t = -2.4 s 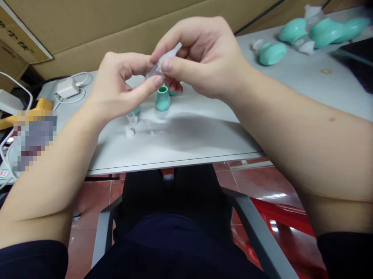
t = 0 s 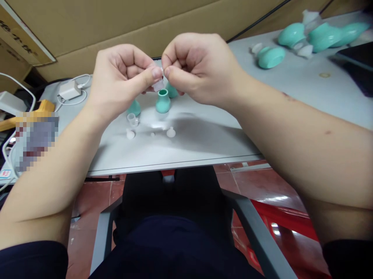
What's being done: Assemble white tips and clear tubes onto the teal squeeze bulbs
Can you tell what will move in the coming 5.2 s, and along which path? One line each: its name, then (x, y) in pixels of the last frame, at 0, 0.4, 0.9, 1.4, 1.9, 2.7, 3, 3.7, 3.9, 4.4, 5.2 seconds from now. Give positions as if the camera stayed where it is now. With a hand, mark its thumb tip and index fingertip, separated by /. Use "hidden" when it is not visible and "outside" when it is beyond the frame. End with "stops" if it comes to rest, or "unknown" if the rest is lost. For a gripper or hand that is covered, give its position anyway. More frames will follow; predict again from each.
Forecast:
clear plastic tube: (158, 80) (159, 79) (158, 80) (156, 80) (156, 78) (158, 82) (158, 84) (157, 87) (161, 93) (165, 104) (168, 118)
tiny clear valve disc: hidden hidden hidden hidden hidden hidden hidden hidden (167, 83) (190, 99) (174, 119)
left hand: (168, 70)/(152, 74) (166, 73)/(153, 77) (163, 77)/(153, 77) (172, 69)/(152, 75) (171, 65)/(151, 76) (176, 70)/(156, 78) (170, 73)/(156, 78) (173, 83)/(151, 82) (178, 90)/(156, 89) (170, 105)/(160, 107) (166, 118)/(169, 117)
right hand: (158, 76)/(168, 75) (160, 76)/(170, 74) (158, 79)/(172, 72) (159, 79)/(166, 77) (162, 77)/(169, 74) (164, 75)/(170, 76) (171, 78)/(169, 78) (160, 81)/(167, 82) (168, 86)/(171, 87) (188, 96)/(192, 97) (185, 114)/(184, 116)

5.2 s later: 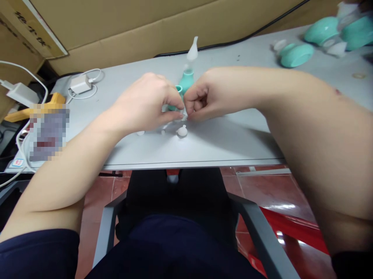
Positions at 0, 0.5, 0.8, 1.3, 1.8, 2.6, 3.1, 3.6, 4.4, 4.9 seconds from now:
white pointed tip: (182, 132) (182, 132) (182, 130) (182, 80) (180, 74) (183, 67) (184, 68) (182, 65) (183, 131) (176, 132)
left hand: (179, 115)/(181, 115) (173, 113)/(172, 120) (173, 121)/(171, 126) (209, 91)/(199, 78) (180, 58)/(181, 70) (180, 56)/(182, 70) (185, 54)/(184, 71) (186, 50)/(184, 68) (176, 129)/(177, 135) (189, 107)/(180, 111)
right hand: (198, 113)/(197, 115) (189, 120)/(197, 116) (188, 126)/(182, 128) (178, 85)/(190, 79) (176, 82)/(183, 70) (175, 78)/(195, 66) (182, 72)/(195, 61) (180, 72)/(194, 60) (192, 130)/(187, 131) (184, 61)/(205, 38)

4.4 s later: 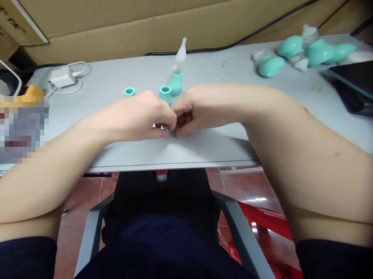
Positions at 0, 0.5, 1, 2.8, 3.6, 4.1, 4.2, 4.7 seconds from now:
teal squeeze bulb: (175, 84) (175, 84) (180, 41) (190, 99) stops
white pointed tip: (182, 51) (182, 51) (239, 0) (233, 19) (188, 66) (219, 52) (220, 86) (192, 131)
clear plastic tube: (178, 67) (178, 67) (213, 15) (207, 38) (170, 78) (163, 64) (160, 68) (162, 81)
left hand: (164, 130)/(165, 135) (175, 108)/(167, 112) (163, 71)/(167, 37) (217, 59)/(218, 58) (172, 94)/(176, 82) (172, 86)/(171, 63) (169, 92)/(176, 27) (171, 99)/(157, 84)
right hand: (179, 131)/(175, 132) (172, 61)/(193, 41) (206, 5)/(218, 22) (203, 23)/(214, 29) (169, 81)/(185, 70) (179, 77)/(199, 75) (188, 110)/(199, 100) (193, 134)/(193, 131)

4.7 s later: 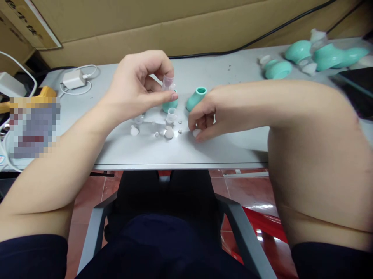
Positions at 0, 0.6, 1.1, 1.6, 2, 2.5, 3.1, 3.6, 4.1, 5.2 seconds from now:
white pointed tip: (196, 133) (198, 132) (198, 132) (198, 132) (198, 132) (198, 132) (198, 132) (198, 132) (198, 132) (177, 140)
clear plastic tube: (169, 84) (179, 85) (181, 86) (180, 85) (185, 88) (185, 93) (194, 90) (202, 110) (201, 117) (202, 120)
left hand: (178, 102)/(164, 87) (187, 91)/(175, 85) (186, 92)/(178, 90) (184, 88)/(175, 89) (189, 95)/(179, 93) (191, 98)/(177, 96) (197, 103)/(185, 96) (188, 114)/(191, 111) (187, 117)/(196, 114) (185, 154)/(180, 136)
right hand: (198, 136)/(198, 133) (177, 87)/(191, 87) (179, 83)/(189, 82) (185, 81)/(193, 84) (191, 82)/(195, 83) (177, 94)/(196, 85) (189, 93)/(203, 85) (222, 113)/(223, 115) (220, 118)/(214, 116) (181, 146)/(171, 139)

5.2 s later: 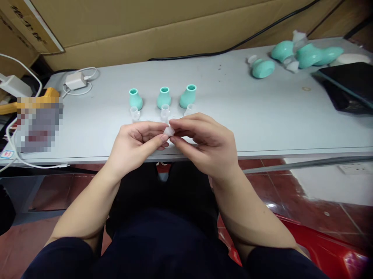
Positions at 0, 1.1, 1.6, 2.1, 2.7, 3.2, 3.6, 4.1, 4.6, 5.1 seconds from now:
white pointed tip: (169, 131) (167, 134) (171, 136) (174, 144) (182, 136) (188, 130) (193, 125) stops
white pointed tip: (132, 127) (132, 127) (132, 127) (132, 127) (132, 127) (132, 127) (132, 127) (131, 127) (126, 114) (146, 70)
left hand: (176, 143)/(172, 128) (179, 144)/(169, 134) (172, 146)/(170, 132) (173, 151)/(181, 138) (187, 128)/(191, 129) (184, 119)/(188, 126) (155, 132)/(159, 125) (132, 129)/(136, 121) (129, 118)/(122, 117) (151, 73)/(138, 71)
right hand: (173, 137)/(164, 129) (167, 138)/(166, 133) (170, 143)/(174, 138) (173, 149)/(178, 143) (203, 130)/(201, 129) (206, 124)/(200, 126) (208, 120)/(204, 116) (158, 130)/(157, 130) unknown

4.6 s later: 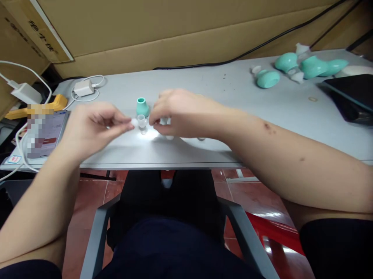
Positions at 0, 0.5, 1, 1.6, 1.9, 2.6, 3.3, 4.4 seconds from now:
white pointed tip: (135, 123) (156, 82) (153, 83) (154, 88) (154, 88) (153, 93) (136, 125) (137, 133)
clear plastic tube: (142, 122) (142, 122) (142, 122) (142, 122) (142, 122) (142, 122) (142, 122) (145, 114)
left hand: (137, 126)/(130, 125) (161, 85)/(148, 82) (157, 90)/(143, 83) (150, 95)/(144, 92) (153, 95)/(146, 89) (153, 107)/(143, 92) (136, 128)/(136, 129) (148, 115)/(144, 110)

